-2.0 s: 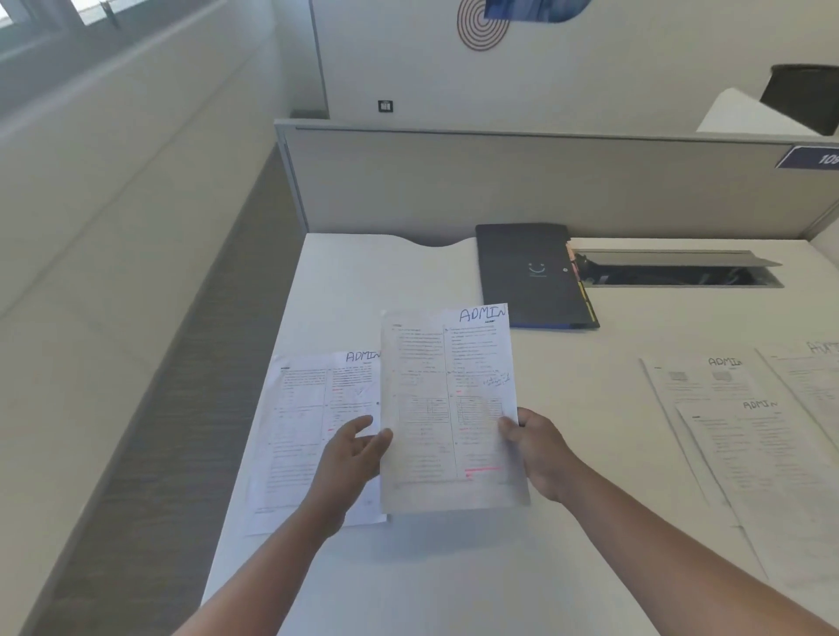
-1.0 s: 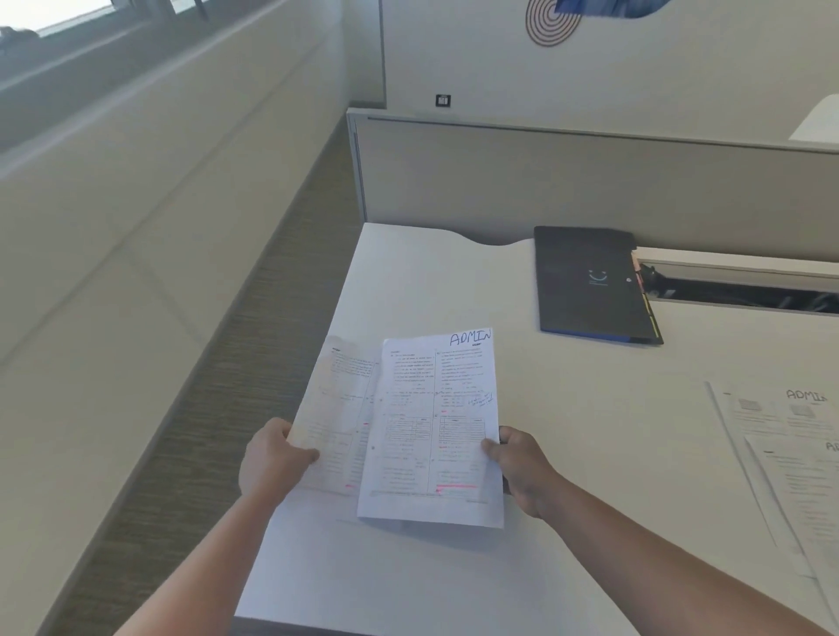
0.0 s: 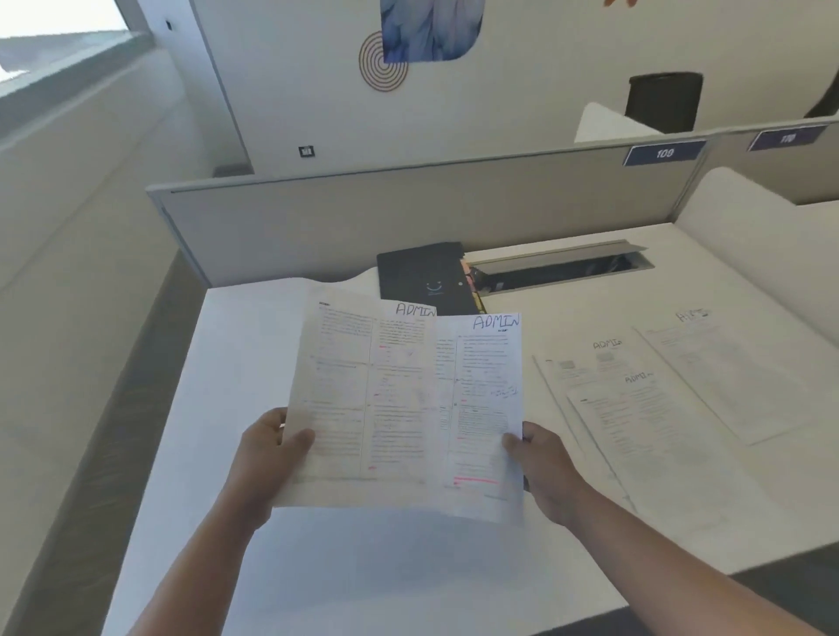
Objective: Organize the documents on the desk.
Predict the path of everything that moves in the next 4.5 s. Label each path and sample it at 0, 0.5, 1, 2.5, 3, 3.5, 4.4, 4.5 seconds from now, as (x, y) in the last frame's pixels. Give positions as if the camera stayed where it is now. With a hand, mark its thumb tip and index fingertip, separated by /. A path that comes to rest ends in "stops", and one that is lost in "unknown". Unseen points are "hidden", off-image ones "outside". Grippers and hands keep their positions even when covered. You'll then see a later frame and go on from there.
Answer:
printed sheet marked ADMIN: (469, 413) (628, 385) hidden hidden hidden (624, 313) (577, 348) (573, 353)
printed sheet marked ADMIN: (363, 400) (604, 396) (649, 377) (628, 414) (637, 397) (671, 360) (595, 383) (589, 387)
printed sheet marked ADMIN: (655, 452) (655, 452) (655, 452) (667, 387) (624, 408) (610, 427) (571, 456) (569, 461)
left hand: (314, 434)/(318, 420) (504, 412)/(506, 413) (570, 413)/(566, 400) (559, 448)/(553, 444) (586, 430)/(572, 422) (671, 400)/(627, 392) (573, 431)/(570, 426) (570, 434)/(568, 429)
right hand: (512, 441)/(496, 435) (637, 428)/(621, 428) (675, 399)/(656, 404) (747, 353)/(754, 360) (697, 365)/(689, 366) (682, 370)/(673, 379) (687, 398)/(679, 383) (684, 403)/(676, 390)

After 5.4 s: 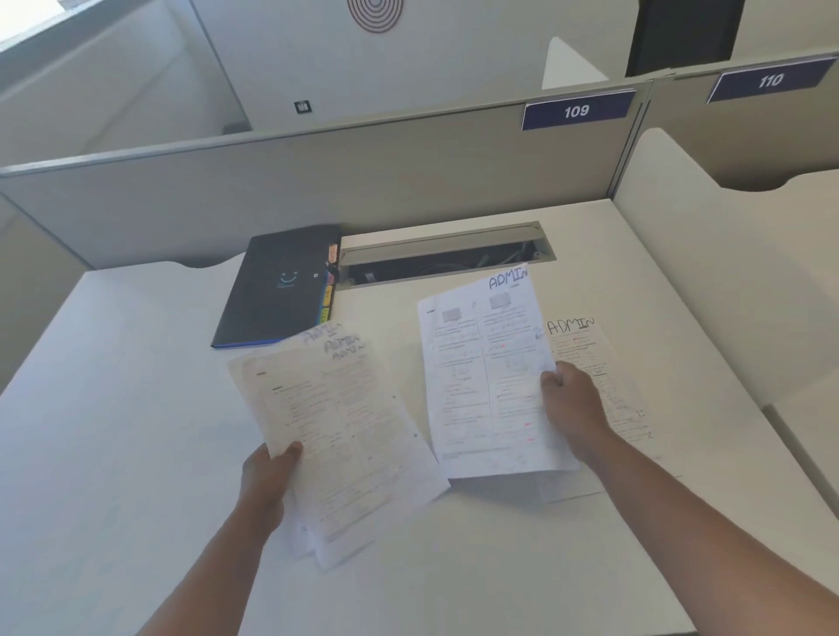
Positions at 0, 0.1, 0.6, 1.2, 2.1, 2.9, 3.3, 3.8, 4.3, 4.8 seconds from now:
printed sheet marked ADMIN: (308, 339) (299, 334) (373, 304) (400, 312) (423, 358) (391, 354) (398, 361) (400, 346) (438, 217) hidden
printed sheet marked ADMIN: (265, 413) (250, 394) (335, 398) (341, 391) (370, 399) (353, 403) (362, 398) (370, 384) (398, 265) hidden
printed sheet marked ADMIN: (347, 446) (331, 436) (356, 438) (355, 446) (443, 372) (413, 372) (418, 368) (425, 363) (484, 267) hidden
printed sheet marked ADMIN: (492, 378) (497, 374) (448, 440) (455, 459) (490, 484) (440, 491) (440, 497) (459, 385) (544, 307) hidden
printed sheet marked ADMIN: (606, 393) (606, 393) (606, 393) (606, 393) (595, 403) (531, 466) (505, 491) (484, 500) (520, 393) (503, 421)
left hand: (297, 446)/(295, 442) (283, 434)/(281, 429) (356, 414)/(360, 404) (374, 419)/(380, 412) (406, 455)/(406, 447) (399, 452)/(394, 441) (389, 425)/(398, 433) (404, 452)/(400, 440) (398, 360)/(398, 353) (376, 373)/(394, 358)
right hand: (550, 375)/(549, 394) (553, 370)/(550, 385) (494, 407)/(487, 420) (482, 426)/(480, 425) (641, 432)/(636, 435) (568, 464)/(559, 467) (535, 482)/(527, 485) (519, 459)/(530, 442) (510, 366)/(499, 346) (480, 391)/(472, 377)

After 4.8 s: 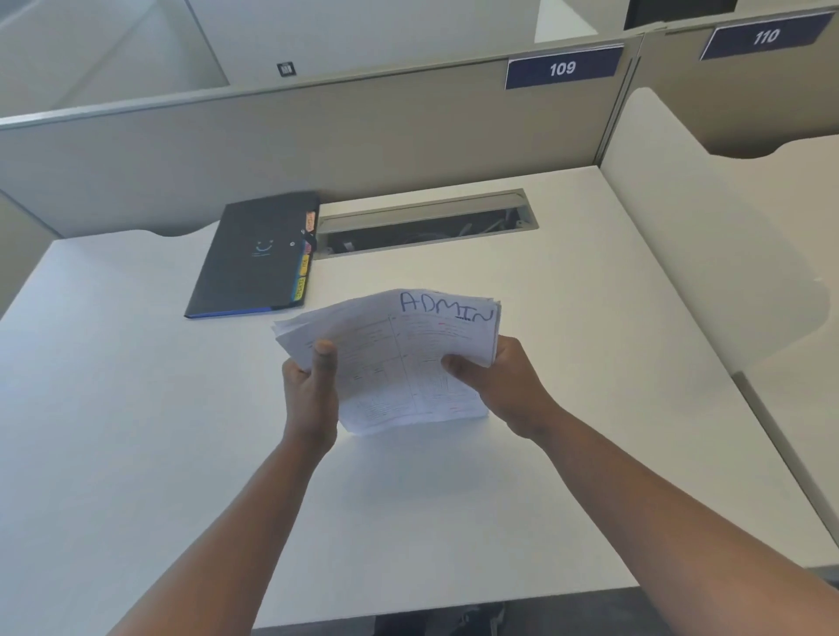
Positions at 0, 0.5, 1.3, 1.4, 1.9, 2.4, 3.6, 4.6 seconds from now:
printed sheet marked ADMIN: (396, 361) (393, 369) (404, 364) (406, 366) (403, 366) (368, 345) (392, 362) (416, 380)
left hand: (328, 335)/(355, 322) (270, 333)/(334, 312) (326, 370)/(347, 363) (332, 370)/(353, 366) (331, 354)/(369, 350) (358, 375)/(353, 354) (310, 392)/(320, 375) (334, 424)/(344, 413)
right hand: (447, 357)/(440, 343) (460, 372)/(438, 364) (464, 392)/(447, 386) (465, 398)/(446, 391) (455, 397)/(441, 383) (463, 404)/(460, 391) (488, 384)/(474, 374) (488, 411)/(479, 404)

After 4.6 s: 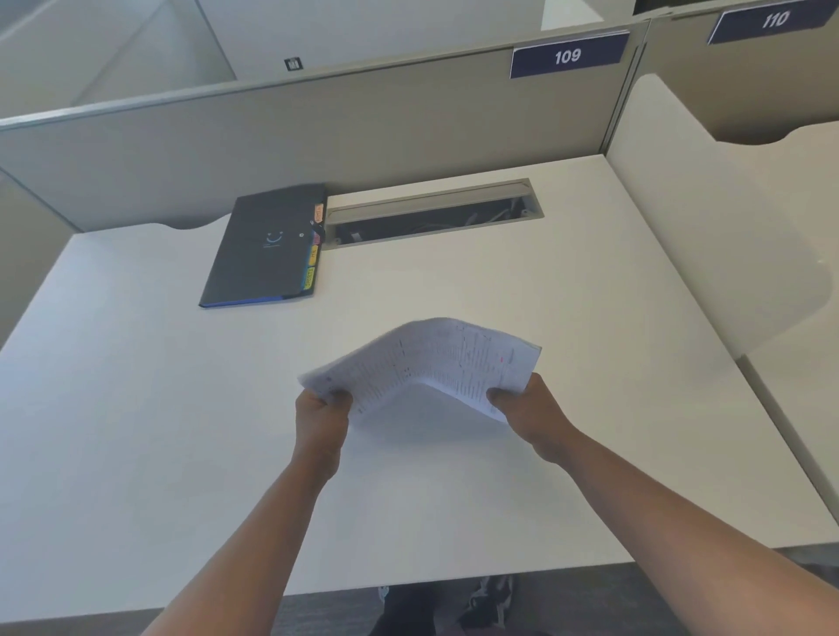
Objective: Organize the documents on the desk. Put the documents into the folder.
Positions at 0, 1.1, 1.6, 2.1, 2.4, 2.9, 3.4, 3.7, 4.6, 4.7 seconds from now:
printed sheet marked ADMIN: (422, 361) (317, 320) (267, 342) (286, 313) (351, 259) (353, 236) (358, 240) (355, 241) (336, 212) (323, 205)
left hand: (343, 404)/(353, 394) (292, 352)/(292, 331) (236, 350)/(247, 338) (246, 317)/(258, 319) (258, 298)/(251, 292) (291, 298)/(275, 269) (287, 290)/(276, 272) (280, 281)/(276, 265) (244, 264)/(252, 257) (244, 263)/(249, 249)
right hand: (492, 392)/(483, 387) (360, 372)/(359, 346) (328, 380)/(325, 371) (333, 337)/(324, 336) (373, 299)/(367, 294) (377, 272)/(369, 266) (378, 276)/(371, 270) (377, 274)/(369, 269) (362, 239)/(350, 234) (354, 229)/(342, 224)

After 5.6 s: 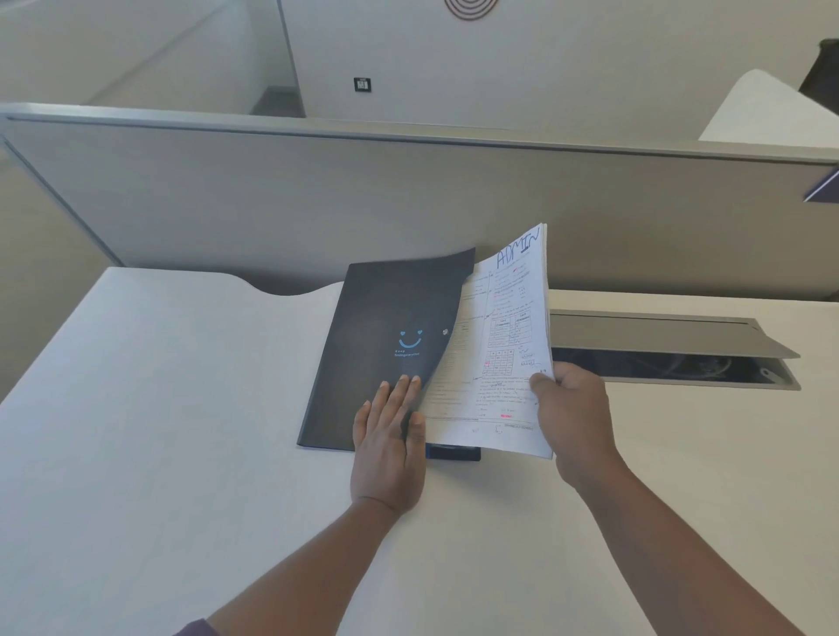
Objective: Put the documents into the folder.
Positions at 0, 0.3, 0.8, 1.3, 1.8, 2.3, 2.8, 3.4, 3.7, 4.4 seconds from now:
printed sheet marked ADMIN: (488, 354) (474, 358) (450, 390) (443, 423) (445, 412) (446, 421) hidden hidden hidden hidden
black folder with smiley face: (391, 351) (390, 351) (392, 350) (391, 351) (393, 352) (394, 354) (393, 353) (394, 354) (393, 354) (414, 431)
left hand: (411, 412)/(415, 375) (416, 414)/(422, 377) (420, 414)/(426, 377) (424, 415)/(427, 378) (426, 416)/(426, 379) (433, 418)/(428, 382) (433, 420)/(432, 384) (441, 427)/(434, 390) (423, 425)/(426, 392) (365, 542)/(354, 504)
right hand: (538, 378)/(527, 388) (496, 377)/(490, 387) (461, 366)/(452, 365) (429, 383)/(419, 376) (435, 401)/(427, 397) (447, 418)/(445, 414) (439, 416)/(434, 415) (450, 406)/(460, 415) (452, 416)/(451, 399) (485, 511)/(480, 495)

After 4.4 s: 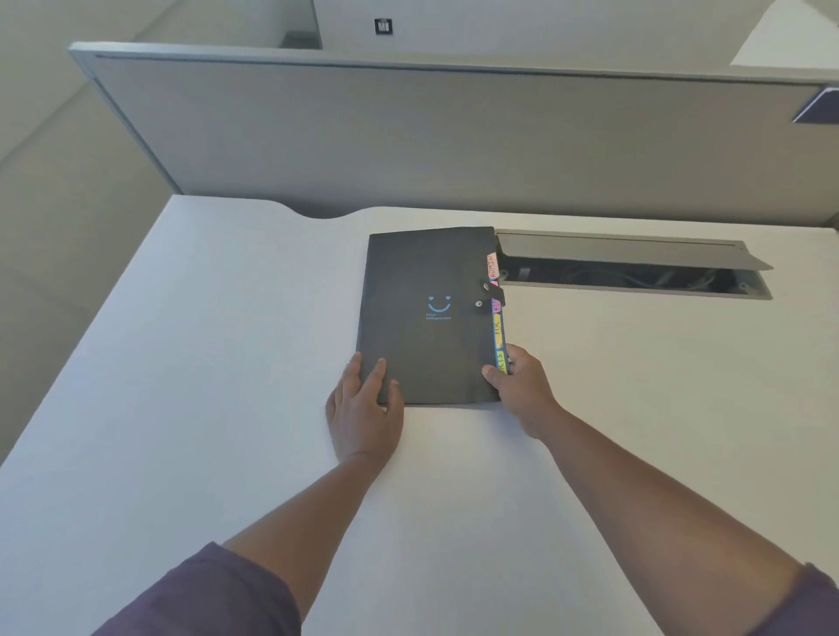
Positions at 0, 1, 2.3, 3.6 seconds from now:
black folder with smiley face: (431, 315) (574, 435) (562, 415) (563, 414)
left hand: (393, 392)/(384, 370) (531, 546)/(497, 471) (528, 523)/(488, 447) (525, 520)/(490, 444)
right hand: (486, 374)/(482, 362) (633, 517)/(661, 471) (607, 462)/(614, 414) (592, 513)/(607, 437)

